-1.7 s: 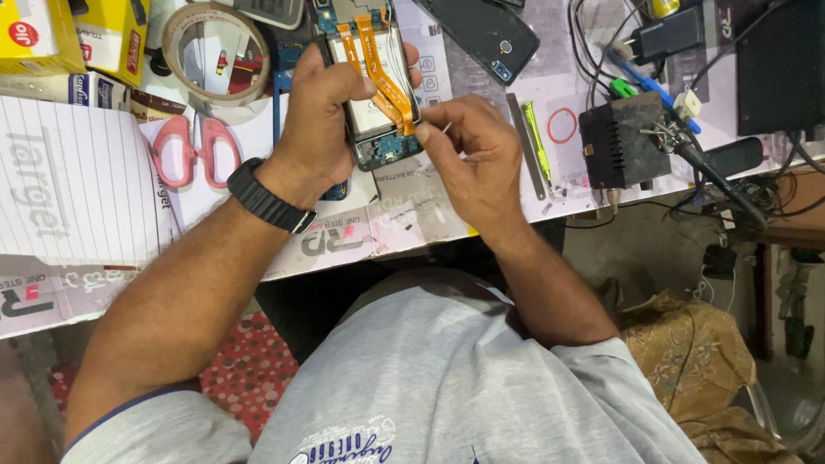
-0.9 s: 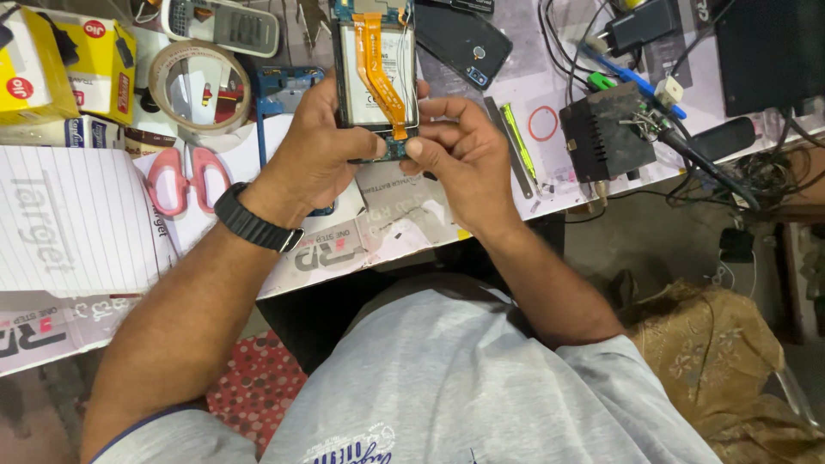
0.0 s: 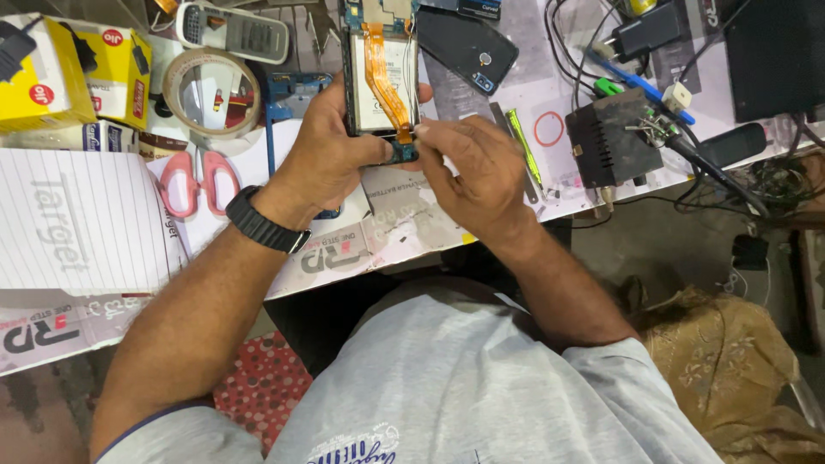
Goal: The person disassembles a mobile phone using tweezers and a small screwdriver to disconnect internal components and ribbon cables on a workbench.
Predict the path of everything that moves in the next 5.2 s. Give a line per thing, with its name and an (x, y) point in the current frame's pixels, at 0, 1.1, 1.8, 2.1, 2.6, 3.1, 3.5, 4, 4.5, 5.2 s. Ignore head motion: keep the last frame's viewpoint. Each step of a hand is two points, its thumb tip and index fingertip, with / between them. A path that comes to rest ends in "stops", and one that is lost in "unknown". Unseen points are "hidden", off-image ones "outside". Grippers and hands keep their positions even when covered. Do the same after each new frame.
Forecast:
opened smartphone with exposed battery: (382, 73) (367, 55) (370, 61) (373, 60) (370, 51) (368, 46) (366, 62) (369, 88) (362, 78) (362, 74)
orange ribbon cable with small blue circuit board: (391, 99) (382, 82) (393, 95) (427, 97) (391, 100) (403, 100) (430, 77) (447, 108) (391, 102) (382, 94)
left hand: (385, 149)/(402, 72) (353, 90)/(387, 44) (350, 85)/(386, 40) (352, 88)/(396, 47) (367, 118)/(395, 44) (373, 129)/(397, 47) (365, 95)/(393, 48) (348, 88)/(390, 60) (344, 91)/(376, 43) (334, 99)/(370, 36)
right hand: (426, 136)/(432, 125) (373, 159)/(405, 104) (412, 158)/(437, 101) (432, 152)/(445, 104) (415, 160)/(443, 106) (427, 160)/(462, 108) (446, 147)/(468, 102) (457, 142)/(465, 103) (415, 161)/(441, 114) (376, 162)/(422, 115)

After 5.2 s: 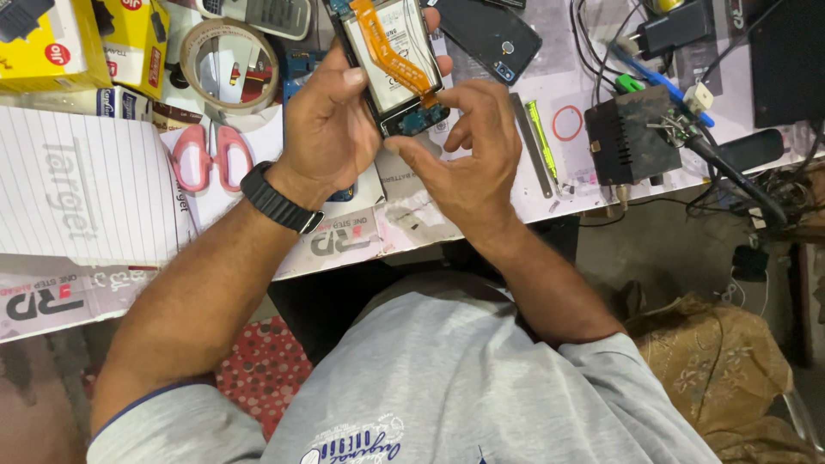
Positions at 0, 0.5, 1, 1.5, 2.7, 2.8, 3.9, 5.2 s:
opened smartphone with exposed battery: (387, 49) (379, 52) (383, 39) (410, 52) (413, 84) (413, 85) (410, 93) (425, 96)
orange ribbon cable with small blue circuit board: (405, 72) (388, 78) (394, 76) (417, 91) (405, 129) (404, 129) (404, 129) (406, 153)
left hand: (358, 73)/(398, 10) (348, 55)/(389, 4) (354, 53)/(415, 14) (381, 64)/(436, 19) (404, 99)/(431, 79) (404, 102)/(431, 80) (383, 69)/(430, 82) (408, 98)/(445, 94)
right hand: (393, 143)/(445, 97) (424, 158)/(455, 142) outside outside (438, 81)/(457, 11) (440, 85)/(457, 13) (415, 110)/(427, 43) (439, 97)/(463, 28)

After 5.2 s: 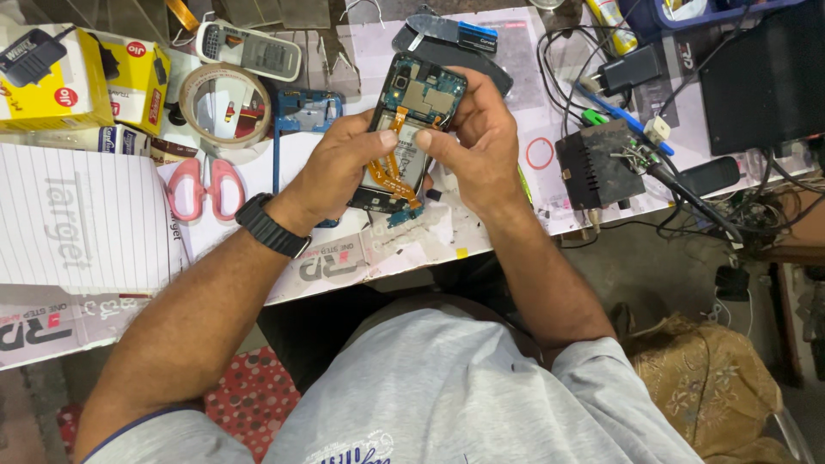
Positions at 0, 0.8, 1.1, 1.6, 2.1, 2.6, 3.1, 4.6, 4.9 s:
opened smartphone with exposed battery: (406, 134) (411, 144) (416, 147) (411, 148) (403, 140) (406, 139) (398, 138) (376, 119) (375, 117)
orange ribbon cable with small blue circuit board: (391, 184) (400, 193) (401, 193) (398, 195) (397, 193) (399, 192) (397, 190) (383, 161) (395, 155)
left hand: (390, 136)/(424, 131) (402, 159)/(433, 137) (404, 165)/(429, 145) (402, 165)/(433, 147) (392, 153)/(428, 128) (395, 153)/(430, 130) (390, 144)/(423, 129) (314, 101)/(394, 95) (307, 100)/(391, 92)
right hand: (418, 134)/(437, 75) (443, 102)/(442, 66) (428, 108)/(427, 86) (416, 90)/(417, 91) (449, 107)/(436, 85) (445, 109)/(438, 87) (446, 148)/(438, 97) (423, 184)/(425, 158) (438, 176)/(434, 158)

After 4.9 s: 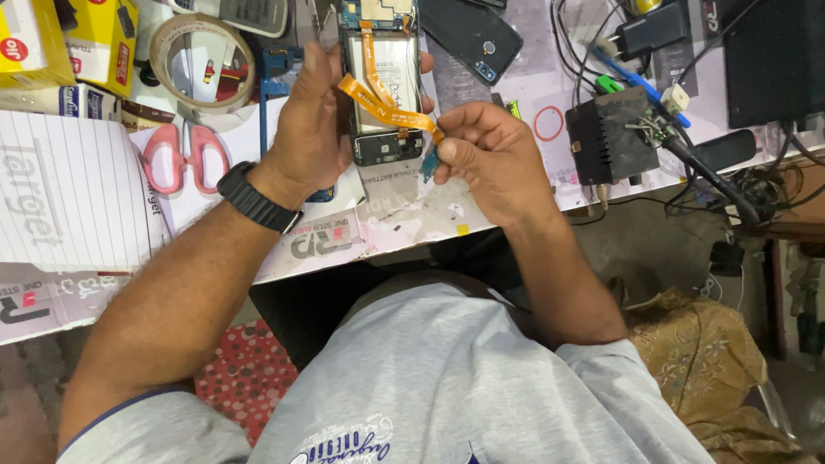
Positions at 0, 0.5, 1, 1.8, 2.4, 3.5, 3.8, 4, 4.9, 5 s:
opened smartphone with exposed battery: (382, 73) (383, 63) (387, 61) (392, 63) (406, 73) (393, 69) (385, 65) (385, 66) (384, 81) (384, 80)
orange ribbon cable with small blue circuit board: (401, 119) (464, 70) (464, 128) (368, 70) outside outside (460, 95) (441, 127) (407, 185) (406, 185)
left hand: (305, 50)/(400, 45) (307, 50)/(408, 38) (325, 53)/(409, 31) (306, 55)/(398, 71) (323, 55)/(430, 48) (316, 42)/(421, 45) (304, 34)/(416, 40) (300, 34)/(410, 35) (299, 34)/(419, 54) (300, 34)/(418, 54)
right hand: (447, 144)/(444, 123) (469, 123)/(457, 101) (472, 126)/(455, 106) (430, 100)/(412, 73) outside (552, 44)/(546, 17) (514, 116)/(508, 101) (500, 127)/(493, 113) (459, 185)/(453, 154) (455, 191)/(450, 160)

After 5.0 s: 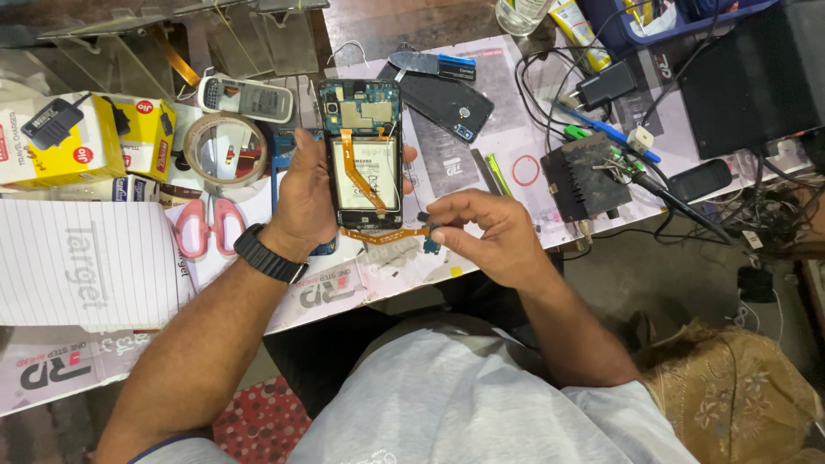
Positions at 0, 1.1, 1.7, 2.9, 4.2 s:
orange ribbon cable with small blue circuit board: (394, 236) (360, 218) (358, 209) (407, 143) (418, 171)
left hand: (292, 128)/(392, 130) (288, 135)/(381, 133) (284, 135)/(377, 130) (291, 135)/(374, 133) (327, 137)/(395, 146)
right hand: (438, 237)/(431, 212) (413, 240)/(413, 198) (414, 233)/(412, 199) (443, 178)/(440, 178) (420, 180)/(427, 163)

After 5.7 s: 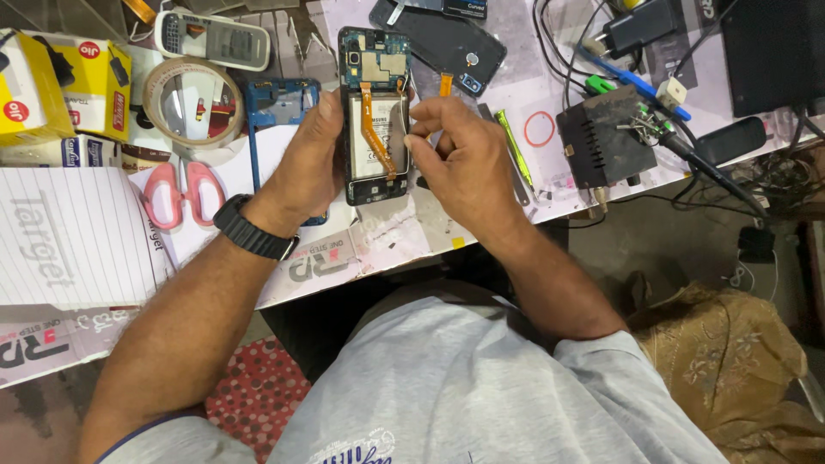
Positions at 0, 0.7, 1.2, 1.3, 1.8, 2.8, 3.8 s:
opened smartphone with exposed battery: (375, 116) (381, 122) (383, 116) (386, 117) (395, 121) (390, 122) (375, 117)
left hand: (325, 98)/(395, 93) (330, 116)/(394, 93) (346, 128)/(403, 88) (350, 128)/(404, 85) (361, 132)/(407, 85) (346, 119)/(410, 91) (306, 85)/(393, 85)
right hand: (412, 141)/(418, 112) (415, 127)/(420, 97) (408, 124)/(419, 86) (408, 121)/(422, 84) (415, 108)/(441, 81) (442, 104)/(462, 86) (422, 127)/(435, 100)

